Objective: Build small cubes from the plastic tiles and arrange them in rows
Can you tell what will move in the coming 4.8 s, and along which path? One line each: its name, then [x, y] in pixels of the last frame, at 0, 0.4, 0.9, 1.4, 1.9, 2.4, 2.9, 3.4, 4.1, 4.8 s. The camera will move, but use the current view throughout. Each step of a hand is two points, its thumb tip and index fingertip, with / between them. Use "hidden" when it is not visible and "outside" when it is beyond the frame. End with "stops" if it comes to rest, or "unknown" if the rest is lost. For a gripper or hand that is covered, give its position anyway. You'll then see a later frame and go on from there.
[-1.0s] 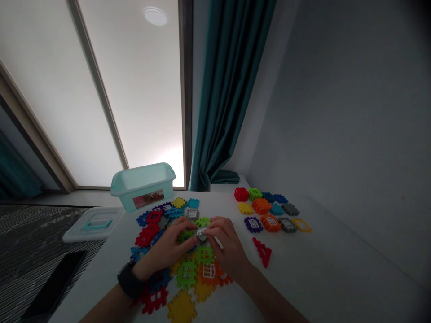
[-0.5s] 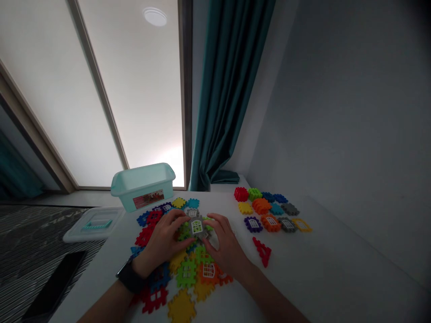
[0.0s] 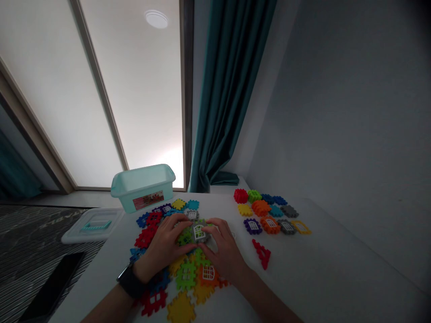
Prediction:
gray tile with white window: [199, 231] [202, 234] [229, 239] [272, 245] [291, 228] [286, 225] stops
left hand: [196, 243]/[192, 226] [199, 245]/[195, 229] [225, 255]/[222, 236] [266, 256]/[263, 238] [256, 245]/[259, 247] [255, 245]/[257, 249] [255, 247]/[258, 250] [254, 247]/[258, 249] [254, 232]/[256, 235] [210, 223]/[210, 226]
right hand: [204, 242]/[202, 233] [208, 244]/[203, 236] [236, 252]/[230, 241] [276, 256]/[272, 245] [300, 238]/[295, 231] [294, 234]/[289, 227] [292, 234]/[286, 227] [291, 233]/[286, 227] [287, 236]/[280, 223] [236, 233]/[229, 232]

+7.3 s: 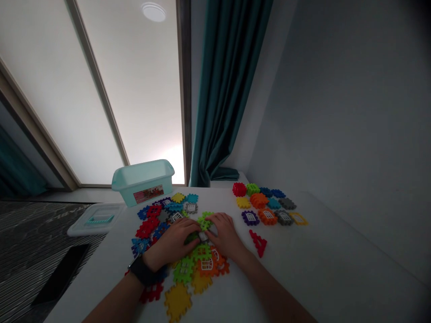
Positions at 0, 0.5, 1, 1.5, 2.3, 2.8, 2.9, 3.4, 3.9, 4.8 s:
lime green tile: [204, 223] [202, 227] [202, 226] [202, 229] [202, 229] [204, 228] [204, 227] [202, 226] [203, 223] [207, 231]
left hand: [198, 241]/[203, 235] [197, 238]/[198, 220] [196, 235]/[196, 219] [198, 238]/[197, 222] [194, 238]/[201, 219] [194, 233]/[198, 223] [194, 232]/[198, 222] [190, 226]/[199, 218] [193, 226]/[196, 221] [200, 230]/[196, 240]
right hand: [208, 232]/[204, 223] [211, 236]/[204, 223] [211, 233]/[205, 222] [209, 238]/[204, 220] [207, 243]/[202, 219] [207, 240]/[204, 220] [208, 239]/[204, 221] [212, 235]/[204, 226] [213, 231]/[209, 230] [215, 222]/[215, 229]

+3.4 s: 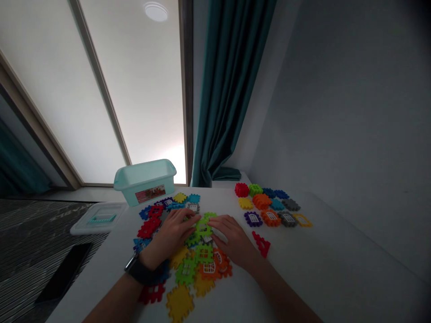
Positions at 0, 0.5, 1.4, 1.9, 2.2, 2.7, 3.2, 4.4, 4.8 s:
lime green tile: [204, 227] [205, 224] [209, 232] [208, 229] [206, 230] [203, 223] [210, 233] [208, 225] [215, 223]
left hand: [191, 226]/[200, 219] [195, 226]/[198, 222] [202, 231]/[198, 241] [203, 230]/[202, 235] [202, 236]/[200, 232] [201, 235]/[194, 221] [201, 244]/[205, 221] [205, 238]/[201, 220] [213, 235]/[209, 219]
right hand: [214, 236]/[206, 227] [215, 232]/[211, 231] [218, 223]/[217, 230] [217, 230]/[213, 233] [216, 231]/[211, 233] [214, 228]/[213, 226] [218, 226]/[217, 226] [213, 236]/[209, 228] [222, 234]/[215, 226]

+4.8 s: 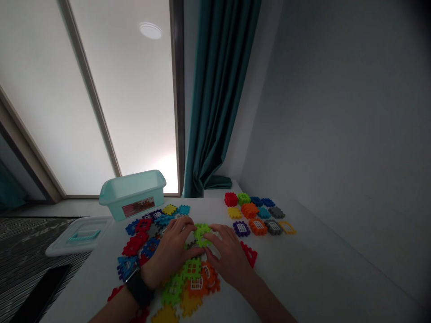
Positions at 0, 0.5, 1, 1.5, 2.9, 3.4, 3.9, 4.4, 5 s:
lime green tile: [203, 236] [230, 225] [240, 216] [245, 200] [244, 198] stops
left hand: [202, 249]/[197, 232] [227, 236]/[224, 221] [235, 225]/[234, 212] [229, 213]/[230, 214] [227, 221]/[225, 225] stops
right hand: [210, 247]/[204, 239] [235, 235]/[229, 226] [249, 224]/[243, 218] [254, 206]/[249, 202] [252, 200]/[248, 197] [252, 200]/[247, 197] [252, 200]/[248, 197] [249, 199]/[245, 195] [238, 206]/[233, 203]

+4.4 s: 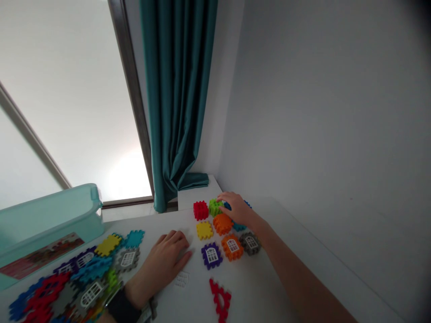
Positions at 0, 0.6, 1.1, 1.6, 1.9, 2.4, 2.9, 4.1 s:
left hand: [189, 253]/[189, 254] [189, 254]/[189, 252] [180, 251]/[181, 246] [152, 273]/[154, 268] [135, 298]/[139, 292] [121, 314]/[130, 305] [127, 319]/[134, 311] [123, 314]/[139, 288]
right hand: [221, 208]/[216, 204] [204, 226]/[198, 222] [192, 240]/[186, 234] [174, 271]/[169, 265] [163, 299]/[152, 294] outside [156, 322]/[142, 319] [163, 318]/[146, 308]

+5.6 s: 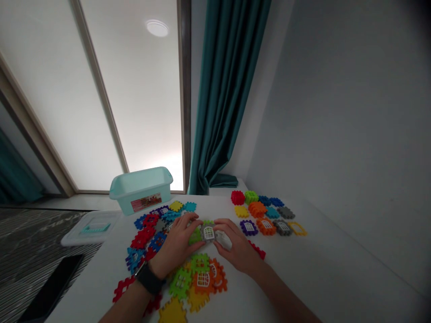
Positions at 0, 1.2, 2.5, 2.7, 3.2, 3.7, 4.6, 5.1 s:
left hand: [202, 241]/[204, 226] [206, 244]/[209, 226] [202, 240]/[203, 224] [202, 240]/[203, 224] [202, 239]/[205, 223] [203, 234]/[204, 240] [206, 240]/[204, 240] [203, 240]/[202, 227]
right hand: [219, 243]/[213, 232] [213, 241]/[208, 241] [218, 241]/[211, 230] [219, 239]/[211, 234] [220, 238]/[212, 233] [221, 231]/[217, 232] [220, 238]/[214, 239] [215, 242]/[212, 229]

